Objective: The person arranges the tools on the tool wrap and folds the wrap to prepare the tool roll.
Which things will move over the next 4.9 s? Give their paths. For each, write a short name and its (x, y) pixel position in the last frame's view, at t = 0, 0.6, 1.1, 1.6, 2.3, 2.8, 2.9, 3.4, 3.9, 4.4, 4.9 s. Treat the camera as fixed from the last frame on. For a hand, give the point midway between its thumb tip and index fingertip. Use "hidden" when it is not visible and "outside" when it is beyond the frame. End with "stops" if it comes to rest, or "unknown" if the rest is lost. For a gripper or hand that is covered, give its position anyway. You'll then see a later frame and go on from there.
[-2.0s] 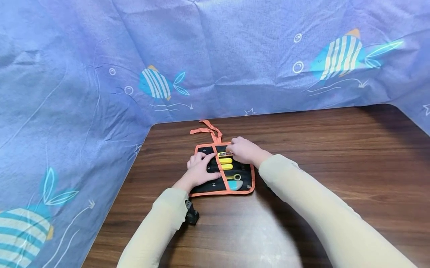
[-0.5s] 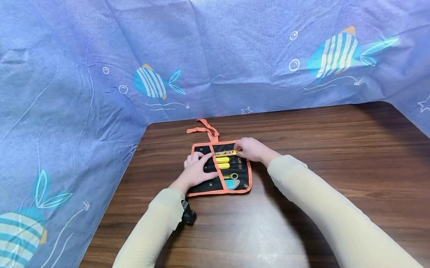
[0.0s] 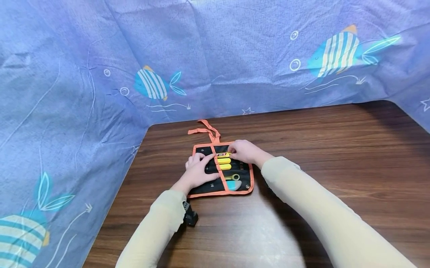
left hand: (217, 164) (218, 164) (218, 164) (218, 164) (219, 164) (218, 164) (218, 164) (217, 165) (219, 177) (215, 192) (215, 192)
right hand: (229, 156) (231, 157) (226, 156) (223, 156) (223, 157) (228, 156) (229, 157) (234, 162) (234, 175) (233, 192) (232, 192)

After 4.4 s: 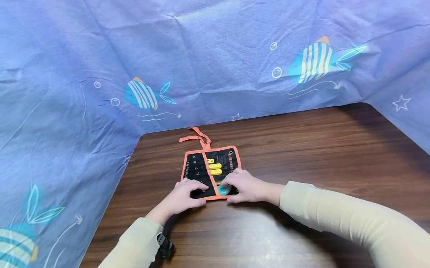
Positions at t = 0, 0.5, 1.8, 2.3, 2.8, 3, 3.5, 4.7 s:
left hand: (206, 196) (206, 197) (204, 185) (204, 177) (203, 179) (203, 181) (205, 184) (208, 184)
right hand: (223, 196) (223, 196) (217, 187) (215, 188) (216, 184) (217, 183) (218, 182) (221, 180)

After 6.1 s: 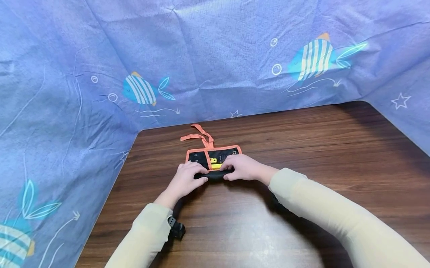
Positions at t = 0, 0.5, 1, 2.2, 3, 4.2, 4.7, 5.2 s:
left hand: (208, 177) (207, 168) (207, 165) (210, 166) (210, 166) (208, 162) (205, 161) (200, 162)
right hand: (222, 175) (221, 166) (221, 163) (223, 166) (223, 165) (224, 158) stops

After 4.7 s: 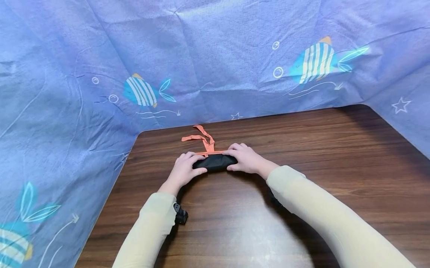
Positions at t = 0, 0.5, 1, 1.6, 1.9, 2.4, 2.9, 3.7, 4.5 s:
left hand: (206, 164) (200, 165) (198, 167) (198, 167) (198, 165) (198, 164) (203, 165) (202, 160) (201, 156)
right hand: (224, 161) (226, 160) (227, 161) (225, 162) (225, 161) (225, 165) (224, 161) (228, 158) (229, 152)

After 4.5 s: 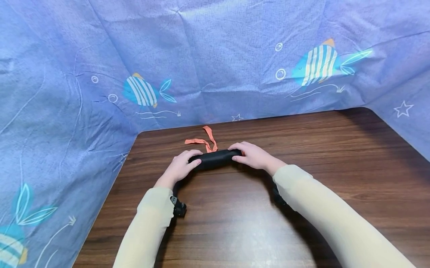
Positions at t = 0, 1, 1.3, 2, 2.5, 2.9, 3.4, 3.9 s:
left hand: (201, 158) (200, 156) (199, 157) (198, 161) (194, 161) (192, 162) stops

